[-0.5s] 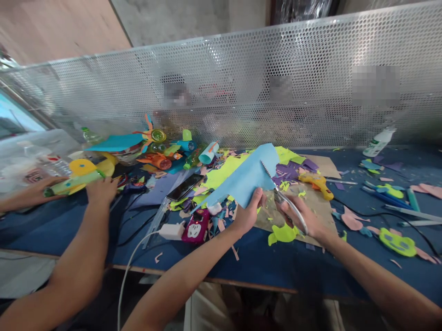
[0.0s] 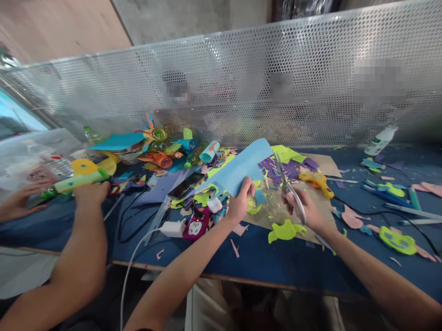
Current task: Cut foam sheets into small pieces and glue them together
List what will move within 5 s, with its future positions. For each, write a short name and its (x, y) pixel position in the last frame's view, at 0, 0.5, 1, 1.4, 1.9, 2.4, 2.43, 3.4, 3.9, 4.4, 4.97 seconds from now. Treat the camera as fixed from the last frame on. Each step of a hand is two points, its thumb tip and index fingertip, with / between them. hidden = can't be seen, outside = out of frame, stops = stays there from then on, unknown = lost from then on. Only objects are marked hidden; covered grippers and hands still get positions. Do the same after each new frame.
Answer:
large light blue foam sheet: (241, 167) (264, 128) (234, 157) stops
silver metal scissors: (286, 184) (297, 179) (298, 177) (313, 162) (288, 172) (296, 176) (297, 176) (291, 181) (288, 176) (295, 174) (299, 172)
small light blue foam piece: (260, 197) (260, 197) (261, 196) (265, 184) (266, 188) (277, 186) (278, 186) (273, 187) (273, 190) (275, 193) (276, 189)
left hand: (249, 177)/(250, 197) (270, 140)/(266, 158) (265, 202)/(258, 193) (269, 184)/(266, 181) (268, 185)/(264, 183) (267, 187)/(265, 190) (266, 187)/(265, 188) (268, 184)/(270, 192) (270, 187)/(270, 193) (273, 189)/(273, 187) (259, 184)/(261, 180)
right hand: (286, 195)/(286, 201) (292, 186)/(296, 191) (295, 183)/(298, 188) (294, 172)/(302, 171) (278, 187)/(281, 179) (286, 181)/(290, 178) (286, 181)/(291, 177) (281, 189)/(282, 181) (276, 187)/(281, 179) (279, 184)/(284, 176) (282, 182)/(289, 176)

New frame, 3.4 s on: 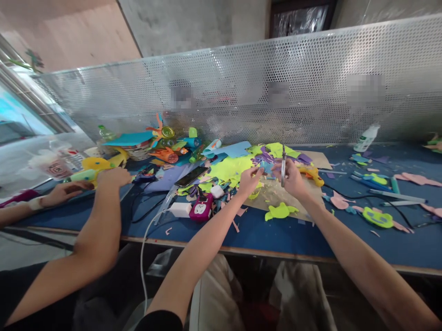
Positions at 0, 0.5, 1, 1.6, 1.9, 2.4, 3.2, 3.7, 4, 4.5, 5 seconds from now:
silver metal scissors: (283, 165) (281, 162) (286, 160) (290, 158) (285, 157) (281, 159) (271, 175) (270, 175) (269, 177) (268, 175) (272, 174)
small light blue foam piece: (267, 167) (267, 171) (269, 174) (269, 170) (264, 172) (264, 173) (254, 162) (255, 164) (254, 165) (253, 163) (245, 156)
left hand: (263, 168)/(265, 176) (265, 172)/(265, 178) (268, 173)/(268, 174) (256, 171)/(258, 168) (270, 174)/(269, 177) (266, 170)/(265, 178) (256, 161)/(256, 166) (257, 162)/(257, 169) (256, 162)/(255, 169) (258, 164)/(257, 170) (251, 158)/(248, 162)
right hand: (274, 172)/(275, 166) (271, 172)/(275, 166) (273, 169)/(278, 163) (275, 166)/(282, 162) (270, 169)/(277, 165) (269, 171)/(275, 168) (264, 182)/(273, 187) (266, 182)/(275, 188) (263, 183)/(271, 188) (261, 182)/(271, 188) (266, 178)/(272, 182)

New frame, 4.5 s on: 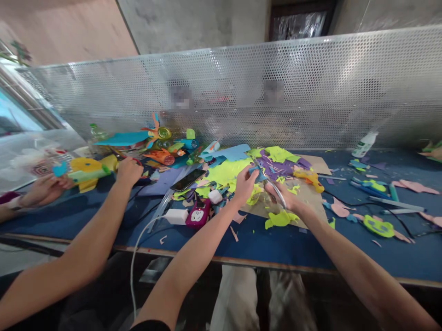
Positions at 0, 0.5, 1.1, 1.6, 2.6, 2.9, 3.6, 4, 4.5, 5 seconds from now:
small light blue foam piece: (254, 170) (246, 162) (251, 165) (249, 165) (253, 168) (252, 168) (250, 168) (254, 170) (254, 171) (255, 173)
left hand: (259, 170)/(257, 176) (252, 164)/(249, 167) (259, 169)/(258, 176) (259, 169)/(260, 178) (261, 172)/(262, 181) (260, 171)/(261, 182) (253, 167)/(250, 177) (259, 172)/(257, 178) (257, 169)/(254, 180) (259, 171)/(258, 181)

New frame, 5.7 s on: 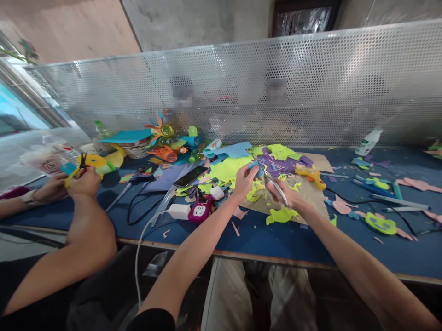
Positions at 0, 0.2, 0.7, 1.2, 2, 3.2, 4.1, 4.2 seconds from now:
silver metal scissors: (270, 179) (269, 179) (269, 177) (275, 171) hidden (269, 180) stops
right hand: (266, 185)/(273, 193) (265, 186)/(273, 192) (266, 185)/(272, 193) (269, 175)/(274, 184) unknown

